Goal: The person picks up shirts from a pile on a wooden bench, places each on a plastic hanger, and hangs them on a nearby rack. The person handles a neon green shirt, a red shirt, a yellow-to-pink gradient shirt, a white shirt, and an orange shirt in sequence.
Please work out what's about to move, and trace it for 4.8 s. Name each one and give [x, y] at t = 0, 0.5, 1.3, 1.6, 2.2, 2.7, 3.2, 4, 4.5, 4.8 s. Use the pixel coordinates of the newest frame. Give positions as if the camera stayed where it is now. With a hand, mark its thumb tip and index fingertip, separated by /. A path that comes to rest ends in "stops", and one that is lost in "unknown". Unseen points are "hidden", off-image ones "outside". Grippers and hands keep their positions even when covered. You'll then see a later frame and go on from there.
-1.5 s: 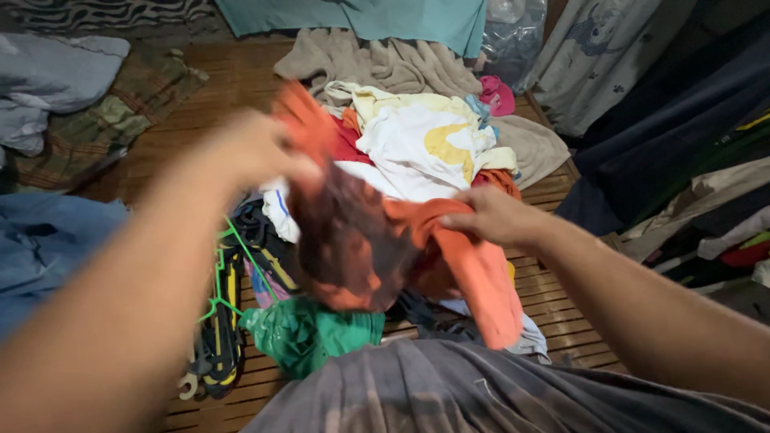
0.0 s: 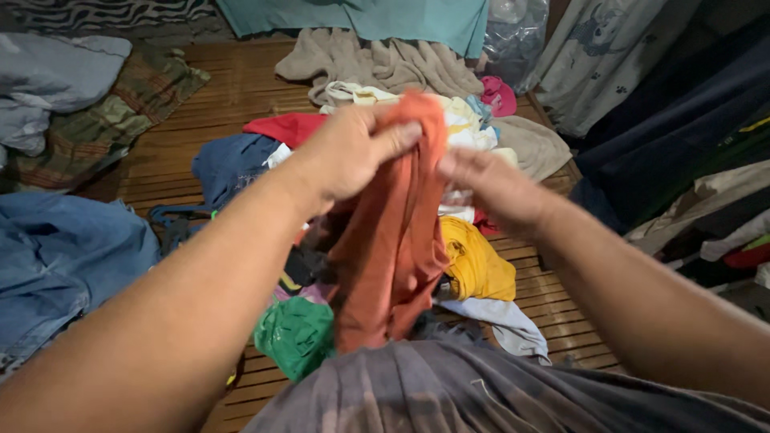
orange shirt: [391, 229] [417, 182] [398, 252] [407, 248] [393, 243] [361, 191] [329, 222] [355, 264] [335, 261] [331, 257]
black plastic hanger: hidden hidden [162, 267] [162, 267] [162, 267] [162, 267] [162, 267] [162, 267] [185, 272] [183, 264]
left hand: [418, 135]/[431, 130] [371, 86]/[384, 56] [388, 221]/[386, 189] [406, 196]/[405, 194] [387, 188]/[386, 147] [237, 54]/[236, 61] [237, 157]/[242, 149] [251, 285]/[252, 291] [247, 333]/[246, 346] [237, 333]/[240, 338]
right hand: [439, 171]/[431, 177] [508, 183]/[496, 163] [461, 192]/[406, 176] [447, 166]/[430, 142] [396, 177]/[376, 167] [429, 192]/[408, 147] [440, 175]/[404, 161] [377, 220]/[344, 208] [364, 215]/[338, 201] [368, 209]/[338, 195]

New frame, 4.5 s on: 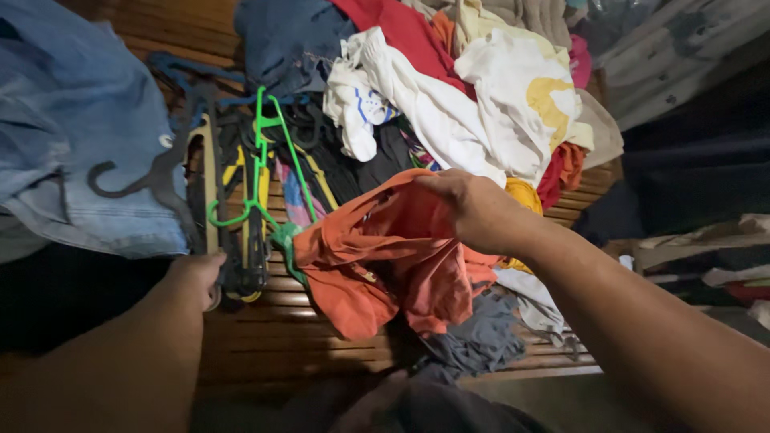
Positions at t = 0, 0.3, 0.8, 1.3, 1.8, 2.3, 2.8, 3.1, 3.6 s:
orange shirt: [391, 255] [390, 250] [430, 273] [486, 327] [582, 367] outside outside outside outside
black plastic hanger: [171, 178] [170, 167] [175, 176] [282, 130] outside outside outside outside outside
left hand: [222, 251]/[215, 261] [210, 248]/[210, 252] [199, 238]/[201, 227] [264, 146]/[263, 141] [530, 242]/[514, 249] [710, 339]/[659, 327] outside outside outside/[735, 423]
right hand: [449, 214]/[420, 179] [460, 212]/[424, 172] [512, 238]/[476, 193] [615, 305]/[569, 243] [739, 346]/[699, 281] outside outside outside outside

